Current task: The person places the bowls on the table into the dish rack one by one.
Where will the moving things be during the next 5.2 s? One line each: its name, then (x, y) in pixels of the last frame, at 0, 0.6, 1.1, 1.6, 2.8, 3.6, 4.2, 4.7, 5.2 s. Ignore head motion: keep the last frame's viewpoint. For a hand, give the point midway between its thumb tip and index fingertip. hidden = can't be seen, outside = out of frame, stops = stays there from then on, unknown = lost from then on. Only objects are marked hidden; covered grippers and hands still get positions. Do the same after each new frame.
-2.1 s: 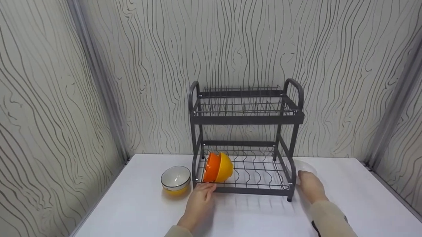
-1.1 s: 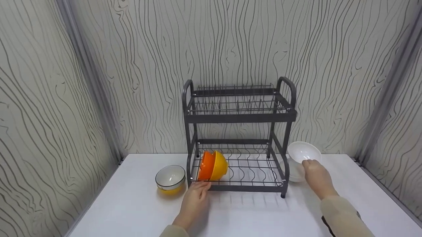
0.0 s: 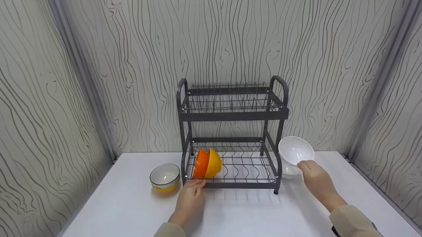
plain white bowl: (296, 151) (284, 150) (261, 152) (244, 158) (244, 160) (243, 160) (240, 160) (235, 162) (232, 162)
left hand: (208, 188) (219, 182) (238, 172) (239, 171) (240, 175) (238, 176) (232, 186) (229, 189) (230, 190)
right hand: (307, 169) (297, 170) (273, 172) (257, 177) (262, 164) (258, 165) (253, 166) (246, 167) (240, 168)

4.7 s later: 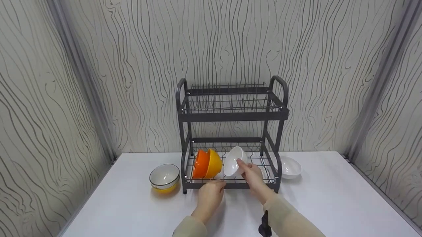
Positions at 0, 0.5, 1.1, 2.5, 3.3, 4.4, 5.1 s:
plain white bowl: (235, 162) (232, 163) (229, 162) (224, 162) stops
right hand: (245, 167) (239, 168) (233, 169) (226, 170) (228, 169) (233, 165) (244, 171)

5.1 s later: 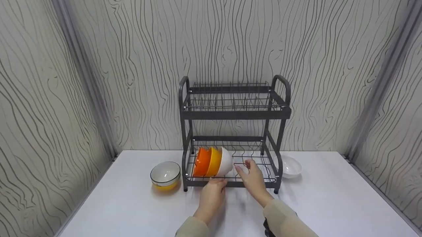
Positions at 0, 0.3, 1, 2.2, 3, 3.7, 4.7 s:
floral bowl with dark rim: (166, 173) (166, 173) (166, 173) (166, 172) (166, 172) (166, 171) (161, 160)
left hand: (231, 189) (230, 188) (217, 189) (176, 189) (176, 190) (174, 190) (171, 179)
right hand: (245, 169) (248, 178) (247, 182) stops

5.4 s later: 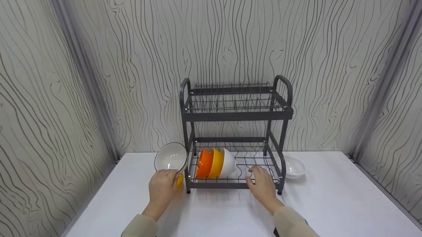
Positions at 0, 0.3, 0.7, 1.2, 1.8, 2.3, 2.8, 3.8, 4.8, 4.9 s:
floral bowl with dark rim: (171, 158) (182, 155) (206, 153) (224, 158) (233, 161) (236, 160) (246, 158) (253, 161) (247, 163) (246, 163)
left hand: (184, 178) (194, 176) (217, 175) (236, 180) (244, 184) (246, 183) (237, 179) (224, 188) stops
right hand: (252, 178) (252, 165) (243, 160) (241, 161) (248, 163) (251, 163) (261, 159) (265, 162) (256, 164) (256, 165)

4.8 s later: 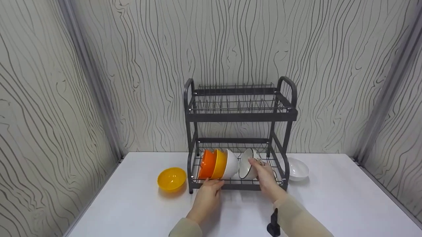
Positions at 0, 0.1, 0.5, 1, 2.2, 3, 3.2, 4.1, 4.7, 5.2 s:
right hand: (259, 166) (259, 166) (256, 166) (250, 164) (244, 166) (245, 166) (246, 166) (260, 174) (259, 182) (259, 182)

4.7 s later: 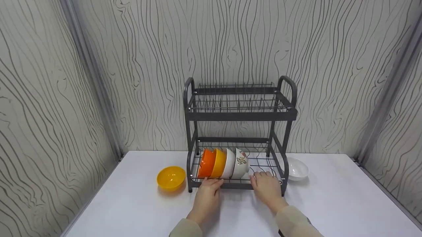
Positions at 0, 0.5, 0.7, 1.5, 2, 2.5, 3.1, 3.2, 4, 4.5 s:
yellow bowl: (171, 178) (171, 178) (171, 178) (171, 177) (170, 178) (167, 178) (165, 176) (166, 173) (171, 161) (176, 156)
left hand: (226, 189) (225, 190) (218, 188) (184, 187) (183, 197) (184, 198) (181, 195) (181, 194) (187, 180) (193, 176)
right hand: (258, 182) (258, 181) (258, 181) (258, 181) (258, 181) (258, 181) (258, 180) (258, 180) (258, 178) (262, 170)

